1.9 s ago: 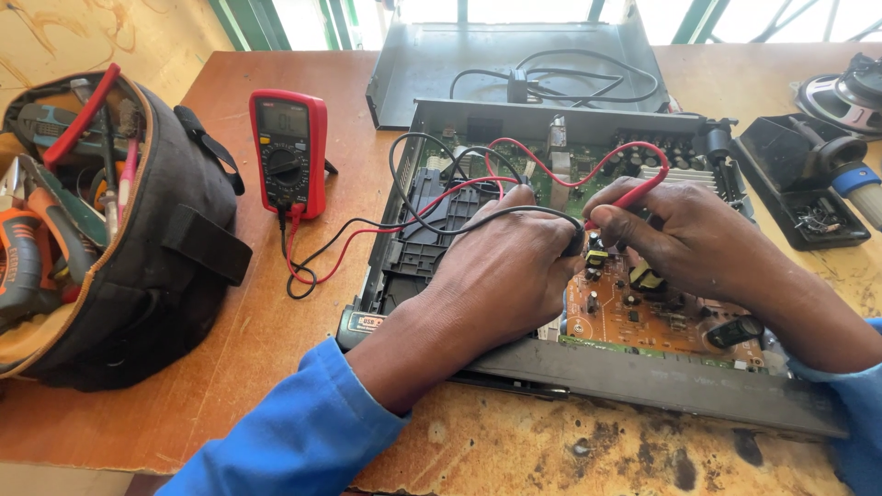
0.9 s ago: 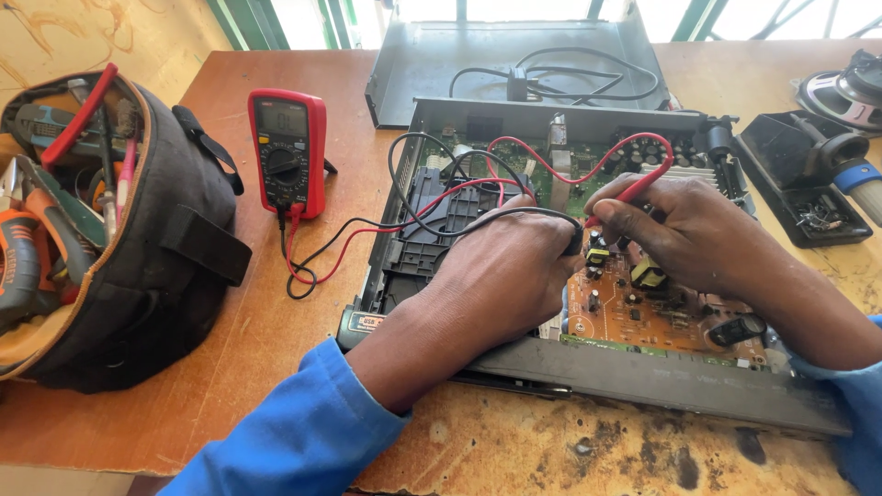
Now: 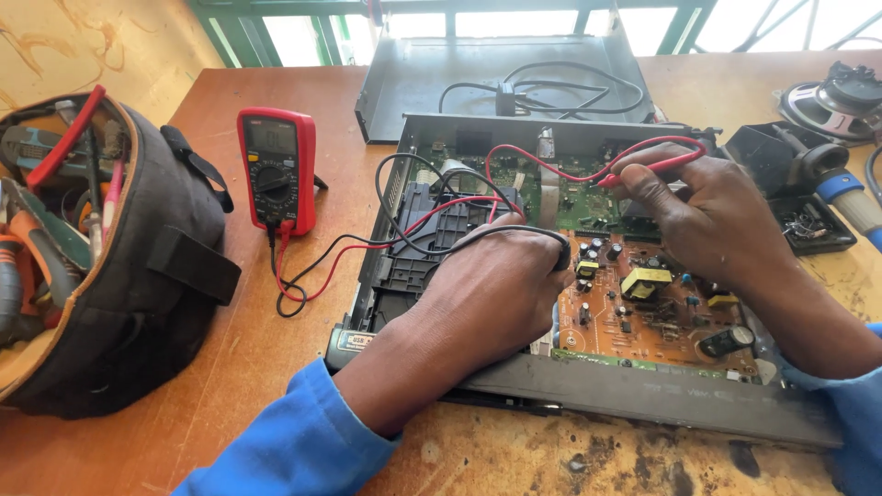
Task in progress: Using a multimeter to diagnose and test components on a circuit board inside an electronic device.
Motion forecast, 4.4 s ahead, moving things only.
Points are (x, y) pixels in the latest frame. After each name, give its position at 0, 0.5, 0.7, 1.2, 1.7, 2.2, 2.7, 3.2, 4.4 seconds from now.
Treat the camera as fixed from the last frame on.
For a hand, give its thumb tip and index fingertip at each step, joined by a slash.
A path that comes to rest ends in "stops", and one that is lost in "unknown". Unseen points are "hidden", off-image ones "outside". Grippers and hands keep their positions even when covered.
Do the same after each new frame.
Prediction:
red multimeter probe: (648, 169) (652, 168) (647, 173) (649, 173) (655, 171) (654, 170) (649, 176) (649, 177) (507, 134)
black multimeter probe: (562, 258) (563, 257) (562, 257) (562, 261) (561, 261) (557, 261) (559, 263) (566, 261) (593, 260)
left hand: (555, 277)/(530, 291) (561, 272)/(533, 289) (557, 272)/(533, 291) (561, 275)/(535, 288) (558, 275)/(538, 289) (557, 276)/(539, 287) (560, 279)/(541, 286) (557, 276)/(540, 293) (566, 310)/(566, 288)
right hand: (624, 168)/(612, 184) (633, 170)/(630, 175) (629, 175)/(625, 184) (631, 179)/(627, 182) (634, 177)/(629, 187) (633, 174)/(631, 188) (624, 189)/(617, 188) (621, 189)/(616, 187) (475, 153)/(471, 129)

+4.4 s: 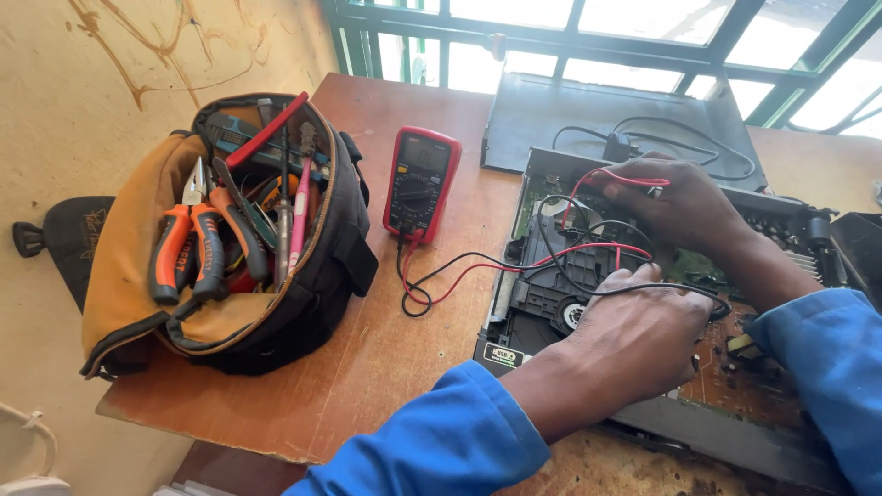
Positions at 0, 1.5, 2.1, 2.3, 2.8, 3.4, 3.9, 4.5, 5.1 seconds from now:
left hand: (683, 352)/(683, 332) (679, 331)/(677, 329) (684, 328)/(681, 327) (685, 328)/(683, 327) (685, 335)/(680, 332) (692, 328)/(682, 325) stops
right hand: (603, 194)/(600, 172) (621, 172)/(614, 168) (618, 171)/(615, 171) (614, 172)/(611, 171) (614, 173)/(610, 172) (617, 170)/(610, 172) (619, 169)/(610, 174) (618, 168)/(612, 173) (614, 176)/(608, 173)

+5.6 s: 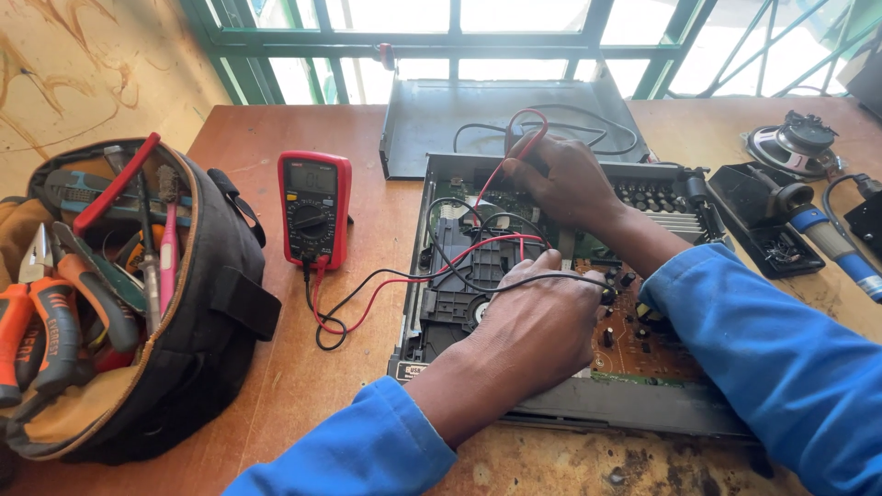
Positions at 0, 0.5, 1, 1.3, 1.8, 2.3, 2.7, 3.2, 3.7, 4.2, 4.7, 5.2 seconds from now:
red multimeter probe: (524, 152) (522, 154) (522, 155) (520, 158) (522, 158) (522, 154) (543, 131) (624, 180) (630, 179) (623, 182) (633, 164) (626, 173)
black multimeter probe: (608, 293) (606, 294) (605, 294) (605, 294) (604, 293) (601, 285) (597, 274) (601, 284) (592, 292) stops
left hand: (588, 310)/(583, 309) (584, 308)/(582, 309) (584, 310)/(582, 307) (584, 313)/(582, 308) (584, 310)/(582, 309) (582, 313)/(578, 312) (586, 319)/(581, 314) (578, 322)/(573, 329) (579, 304)/(565, 326) (593, 299)/(569, 317) stops
right hand: (506, 158)/(511, 164) (507, 160)/(511, 164) (508, 160)/(510, 164) (507, 161)/(507, 165) (502, 165)/(502, 166) (504, 164)/(504, 166) (532, 136)/(523, 148) (612, 186)/(607, 190) (610, 185)/(605, 208) (608, 190)/(601, 203) (622, 174)/(609, 174) (613, 179)/(592, 183)

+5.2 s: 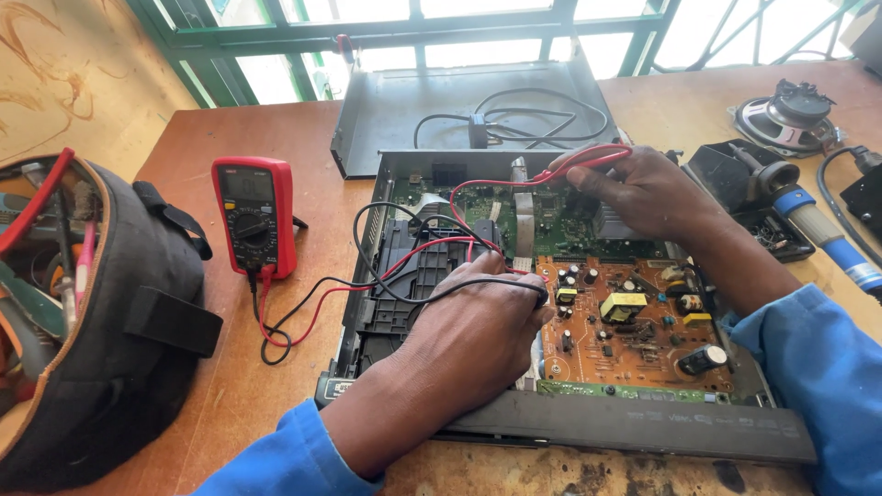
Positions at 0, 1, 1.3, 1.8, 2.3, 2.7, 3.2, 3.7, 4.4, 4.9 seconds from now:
red multimeter probe: (584, 163) (624, 138) (620, 141) (618, 140) (609, 148) (615, 142) (625, 138) (625, 138) (639, 134) (641, 132)
right hand: (569, 171)/(552, 174) (606, 136)/(598, 152) (600, 143)/(596, 153) (599, 145)/(599, 154) (588, 155)/(594, 166) (596, 148)/(599, 160) (606, 140)/(605, 160) (605, 141)/(605, 162) (622, 135)/(616, 158) (623, 136)/(619, 155)

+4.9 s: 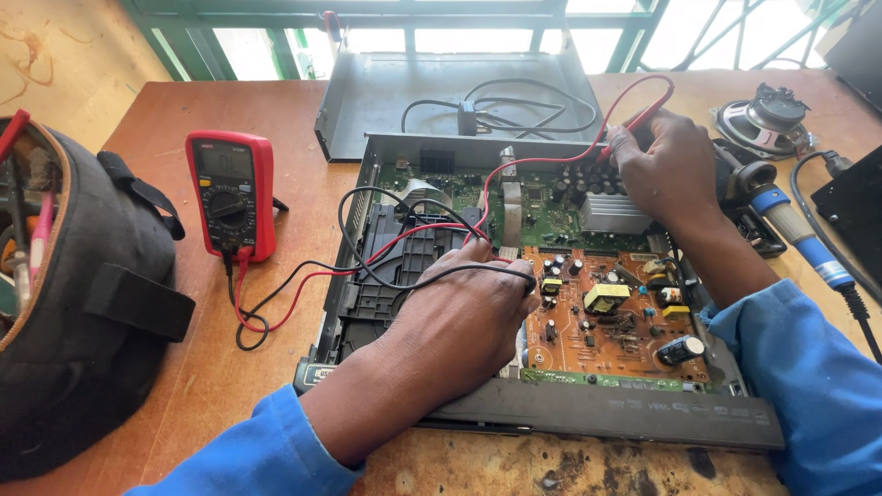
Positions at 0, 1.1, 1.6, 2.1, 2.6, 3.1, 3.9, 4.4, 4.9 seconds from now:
red multimeter probe: (633, 127) (645, 128) (643, 129) (647, 127) (651, 128) (652, 127) (658, 121) (650, 124) (660, 129)
black multimeter probe: (529, 285) (527, 290) (529, 288) (528, 288) (527, 288) (528, 287) (531, 307) (521, 296) (526, 288)
left hand: (516, 299)/(504, 314) (513, 303)/(510, 310) (509, 306)/(510, 308) (527, 301)/(511, 304) (520, 301)/(509, 305) (521, 300)/(511, 302) (510, 316)/(520, 303) (527, 306)/(512, 307) (525, 306)/(513, 305)
right hand: (615, 130)/(610, 149) (628, 129)/(620, 147) (627, 128)/(619, 147) (632, 130)/(621, 154) (638, 129)/(632, 148) (639, 127)/(632, 146) (642, 121)/(637, 141) (635, 127)/(631, 145) (645, 127)/(641, 138)

